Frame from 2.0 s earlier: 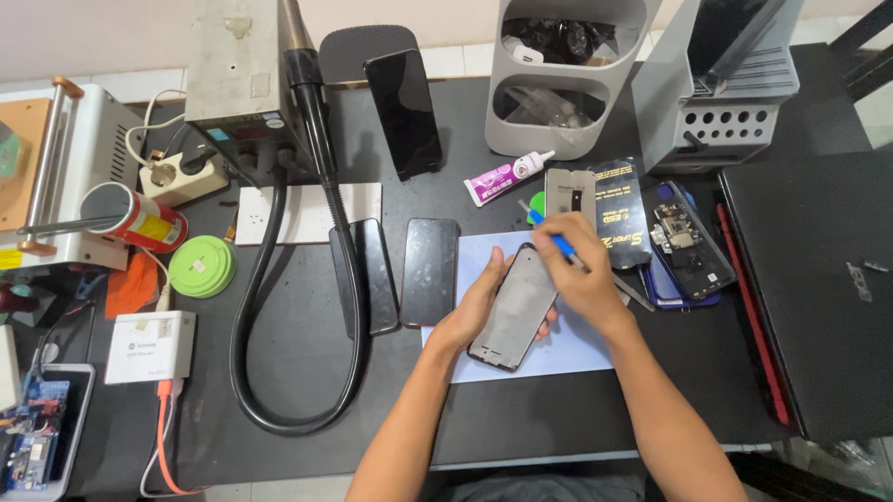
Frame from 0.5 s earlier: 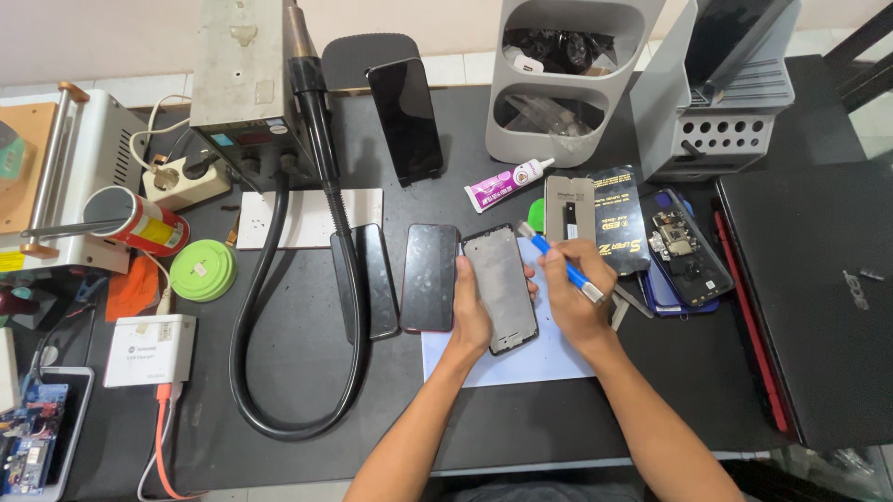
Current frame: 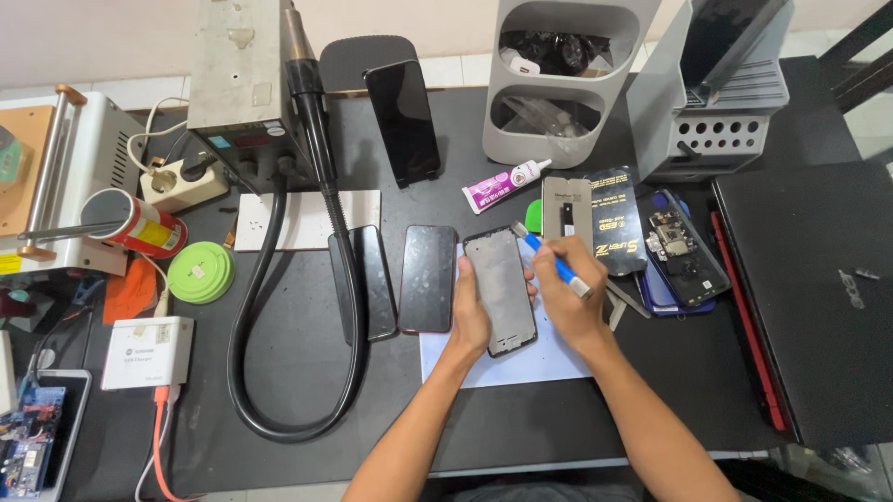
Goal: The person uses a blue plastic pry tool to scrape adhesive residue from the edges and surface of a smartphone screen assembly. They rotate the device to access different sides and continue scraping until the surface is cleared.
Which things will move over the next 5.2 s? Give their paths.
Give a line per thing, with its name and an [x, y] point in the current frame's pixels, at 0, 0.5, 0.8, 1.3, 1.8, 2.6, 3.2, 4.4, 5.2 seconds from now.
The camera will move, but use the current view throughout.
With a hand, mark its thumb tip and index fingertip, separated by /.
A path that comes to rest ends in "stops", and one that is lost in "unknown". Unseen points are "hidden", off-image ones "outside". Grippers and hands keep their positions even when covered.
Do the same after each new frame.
blue pry tool with metal tips: [553, 261] [567, 233] [560, 237] [572, 233] [562, 239] [550, 270] [582, 248] [561, 270] [543, 275]
left hand: [458, 258]/[514, 256] [469, 261]/[529, 264] [476, 263]/[532, 262] [473, 262]/[529, 262] [480, 263]/[535, 260] [456, 253]/[511, 254] [459, 252]/[515, 253] [459, 250]/[514, 252] [459, 250]/[506, 248]
right hand: [541, 252]/[540, 256] [541, 238]/[545, 228] [538, 244]/[539, 242] [547, 235]/[549, 231] [543, 236]/[544, 237] [533, 256]/[534, 259] [563, 238]/[567, 229] [539, 264]/[539, 259] [518, 267]/[539, 283]

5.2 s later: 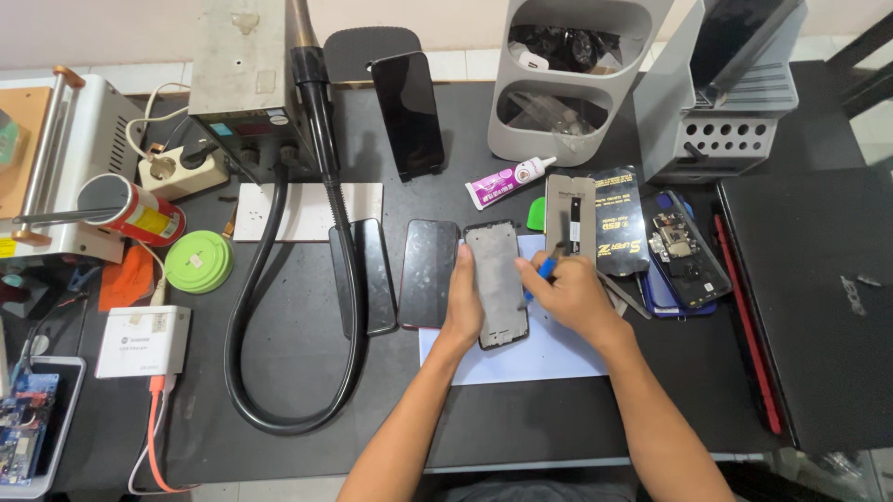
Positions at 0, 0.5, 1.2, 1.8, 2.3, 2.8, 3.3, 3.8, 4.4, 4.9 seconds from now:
gray smartphone frame with black edges: [497, 284] [497, 282] [499, 295] [501, 297] [498, 296] [499, 293] [497, 288] [491, 281] [493, 274] [482, 266]
blue pry tool with metal tips: [543, 273] [553, 266] [540, 263] [552, 258] [541, 272] [574, 255] [535, 265] [516, 303] [531, 278] [519, 281]
left hand: [459, 246]/[506, 245] [461, 241]/[519, 251] [466, 241]/[529, 270] [465, 243]/[528, 268] [459, 240]/[527, 269] [473, 239]/[531, 259] [471, 243]/[512, 255] [460, 239]/[507, 244] [452, 237]/[503, 236] [442, 240]/[497, 235]
right hand: [519, 264]/[539, 281] [529, 258]/[530, 270] [519, 264]/[519, 247] [530, 252]/[530, 243] [516, 276]/[517, 267] [555, 238]/[554, 240] [515, 268]/[516, 258] [488, 312]/[493, 312] [506, 273]/[508, 279] [496, 281]/[495, 282]

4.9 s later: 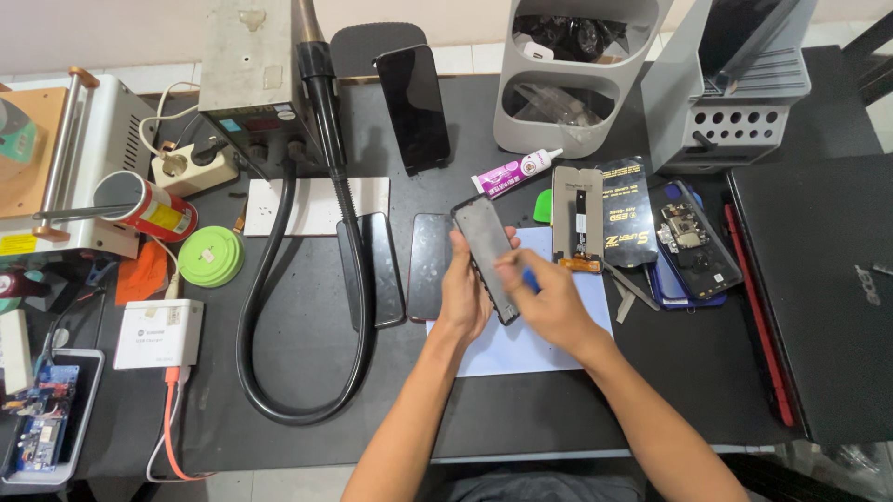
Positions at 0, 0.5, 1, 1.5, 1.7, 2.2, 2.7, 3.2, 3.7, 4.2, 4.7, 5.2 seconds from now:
gray smartphone frame with black edges: [490, 259] [471, 249] [483, 247] [483, 249] [480, 244] [485, 246] [483, 243] [493, 248] [508, 261] [506, 266] [508, 275] [516, 287]
blue pry tool with metal tips: [526, 275] [503, 316] [504, 314] [507, 328] [499, 338] [508, 346] [512, 346] [530, 364] [537, 326] [537, 356] [570, 286] [538, 270]
left hand: [449, 234]/[504, 229] [428, 233]/[482, 222] [445, 234]/[483, 217] [443, 232]/[491, 219] [451, 232]/[465, 207] [460, 233]/[467, 208] [464, 236]/[459, 208] [471, 237]/[475, 209] [476, 244]/[513, 223] [470, 246]/[520, 229] [468, 233]/[526, 235] [486, 240]/[525, 224]
right hand: [503, 275]/[503, 275] [499, 310]/[483, 290] [506, 306]/[490, 284] [511, 321]/[491, 298] [492, 324]/[485, 286] [493, 330]/[491, 284] [494, 337]/[500, 283] [512, 348]/[509, 310] [507, 324]/[511, 286] [520, 359]/[512, 342] [553, 288]/[547, 275] [529, 276]/[528, 257]

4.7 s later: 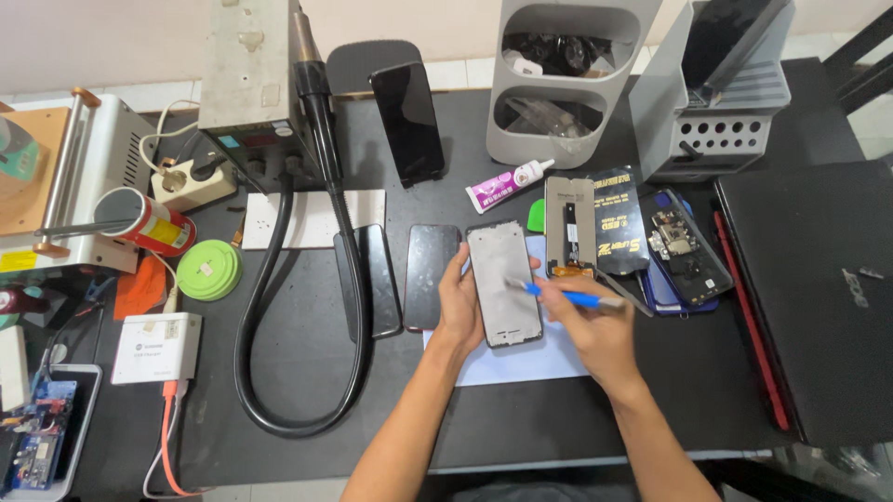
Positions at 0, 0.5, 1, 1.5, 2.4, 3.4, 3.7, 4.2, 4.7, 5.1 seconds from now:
blue pry tool with metal tips: [565, 294] [533, 279] [538, 346] [518, 339] [504, 353] [527, 312] [532, 319] [530, 301] [531, 281] [528, 303]
left hand: [463, 244]/[521, 245] [482, 250]/[520, 233] [468, 244]/[516, 236] [462, 244]/[507, 229] [451, 250]/[502, 236] [464, 250]/[513, 238] [464, 249]/[503, 227] [470, 249]/[506, 227] [472, 248]/[507, 230] [465, 250]/[500, 229]
right hand: [548, 296]/[542, 283] [525, 285]/[523, 266] [524, 351]/[518, 338] [510, 346]/[503, 327] [492, 352]/[492, 336] [518, 310]/[508, 302] [520, 312]/[512, 312] [523, 294]/[513, 295] [523, 277]/[515, 278] [514, 299]/[512, 305]

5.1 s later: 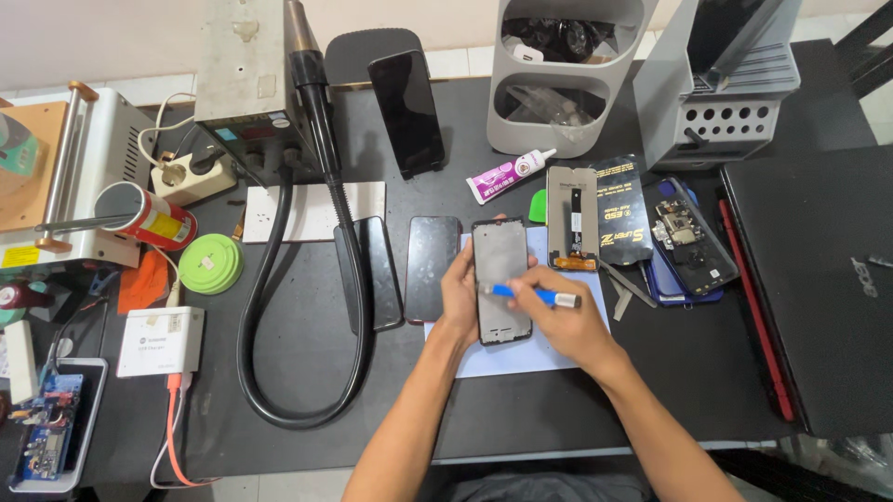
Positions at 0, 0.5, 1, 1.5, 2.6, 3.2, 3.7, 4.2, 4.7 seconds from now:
blue pry tool with metal tips: [530, 294] [529, 289] [521, 325] [518, 312] [528, 337] [529, 333] [524, 329] [561, 349] [527, 359]
left hand: [467, 241]/[503, 220] [466, 239]/[502, 217] [444, 238]/[486, 218] [455, 234]/[508, 228] [444, 237]/[499, 230] stops
right hand: [517, 291]/[514, 297] [520, 280]/[513, 283] [505, 323]/[510, 328] [502, 317]/[502, 301] [511, 330]/[510, 334] [515, 333]/[511, 312] [510, 328]/[505, 315] [542, 348]/[540, 336] [514, 359]/[513, 342]

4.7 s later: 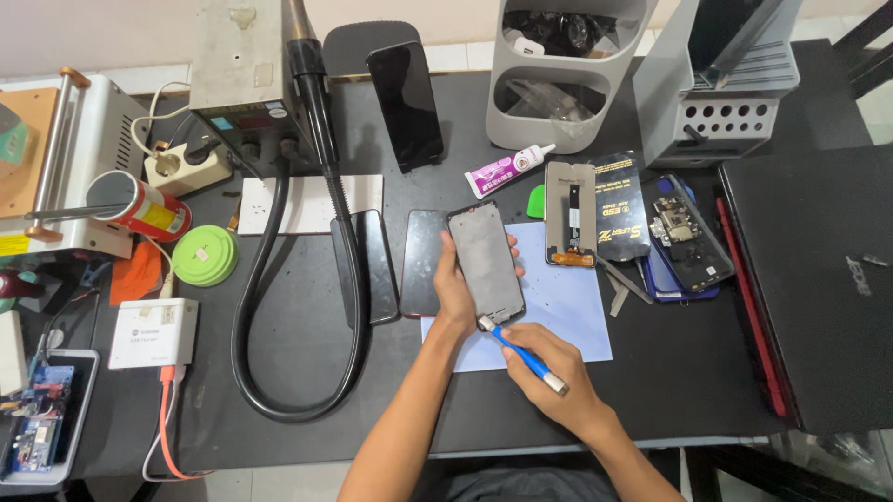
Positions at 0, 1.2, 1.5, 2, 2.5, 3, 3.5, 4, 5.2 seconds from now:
blue pry tool with metal tips: [523, 354] [529, 365] [523, 359] [526, 355] [544, 340] [503, 327] [524, 324] [509, 330] [548, 360]
right hand: [510, 354]/[509, 338] [514, 364]/[515, 350] [509, 360]/[505, 342] [510, 357]/[508, 340] [527, 338]/[526, 320] [481, 332]/[485, 320] [503, 329]/[507, 321] [490, 336]/[491, 325] [532, 348]/[538, 341]

